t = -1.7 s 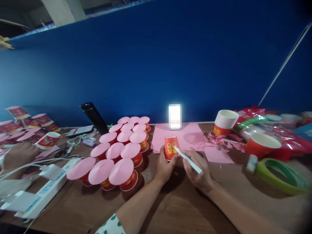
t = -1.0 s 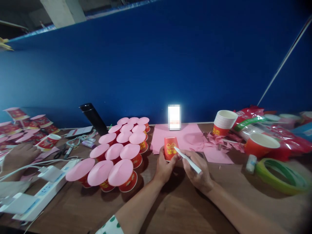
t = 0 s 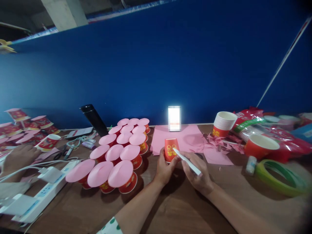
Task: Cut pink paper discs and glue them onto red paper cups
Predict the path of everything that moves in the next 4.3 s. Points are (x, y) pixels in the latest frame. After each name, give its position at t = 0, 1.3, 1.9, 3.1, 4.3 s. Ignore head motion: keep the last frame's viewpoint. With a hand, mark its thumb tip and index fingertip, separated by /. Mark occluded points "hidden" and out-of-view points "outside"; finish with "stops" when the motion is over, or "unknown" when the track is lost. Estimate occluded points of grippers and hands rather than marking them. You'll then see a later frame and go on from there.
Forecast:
white marker pen: (188, 162) (188, 156) (188, 156) (189, 153) (193, 150)
left hand: (178, 156)/(171, 148) (174, 156)/(167, 148) (175, 155)/(167, 148) (170, 152)/(167, 146) (177, 158)/(170, 147)
right hand: (184, 161)/(179, 154) (183, 158)/(180, 149) (184, 157)/(180, 149) (183, 155)/(181, 147) (191, 153)/(185, 144)

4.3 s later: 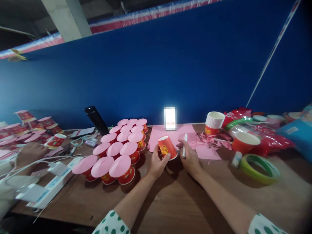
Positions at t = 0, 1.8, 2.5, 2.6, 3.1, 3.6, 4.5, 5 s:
red paper cup with gold print: (167, 148) (162, 166) stops
white marker pen: (185, 146) (186, 143) (179, 145) (179, 146) (203, 145) stops
pink paper disc: hidden hidden (185, 137) (185, 137) (185, 137) (183, 138) (175, 144) (178, 144)
left hand: (170, 153)/(164, 144) outside (195, 194)/(189, 199) (195, 194)/(189, 199) (194, 193)/(187, 199) (193, 191)/(189, 198) (194, 194)/(188, 199) (194, 194)/(190, 199)
right hand: (183, 149)/(178, 141) (181, 146)/(182, 138) (184, 153)/(180, 146) (186, 151)/(182, 144) (209, 150)/(208, 145) (187, 139)/(186, 133) (177, 150)/(178, 140) (177, 150)/(179, 135)

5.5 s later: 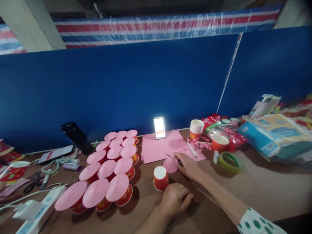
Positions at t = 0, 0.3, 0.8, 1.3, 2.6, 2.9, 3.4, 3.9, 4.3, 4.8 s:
black-handled scissors: (177, 161) (183, 170) (197, 176) (197, 175) (197, 175) (197, 175) (197, 175) (197, 175) (197, 175) hidden
white and blue glue stick: (216, 157) (216, 157) (216, 157) (216, 157) (209, 158) (197, 156) (177, 158) (182, 152) (180, 157) (186, 162)
left hand: (190, 196)/(187, 201) (191, 195)/(188, 200) (191, 195)/(188, 201) (190, 195)/(187, 202) (190, 194)/(185, 202) (186, 187)/(183, 197) (180, 178)/(178, 189) (184, 181)/(185, 184) (183, 163)/(180, 157) (186, 167)/(185, 165)
right hand: (176, 164)/(172, 153) (186, 174)/(179, 164) (200, 182)/(195, 175) (196, 173)/(193, 168) (211, 165)/(208, 159) (201, 163)/(198, 156) (178, 166)/(177, 161) (183, 159)/(183, 155) (181, 163)/(180, 158) (188, 155)/(184, 158)

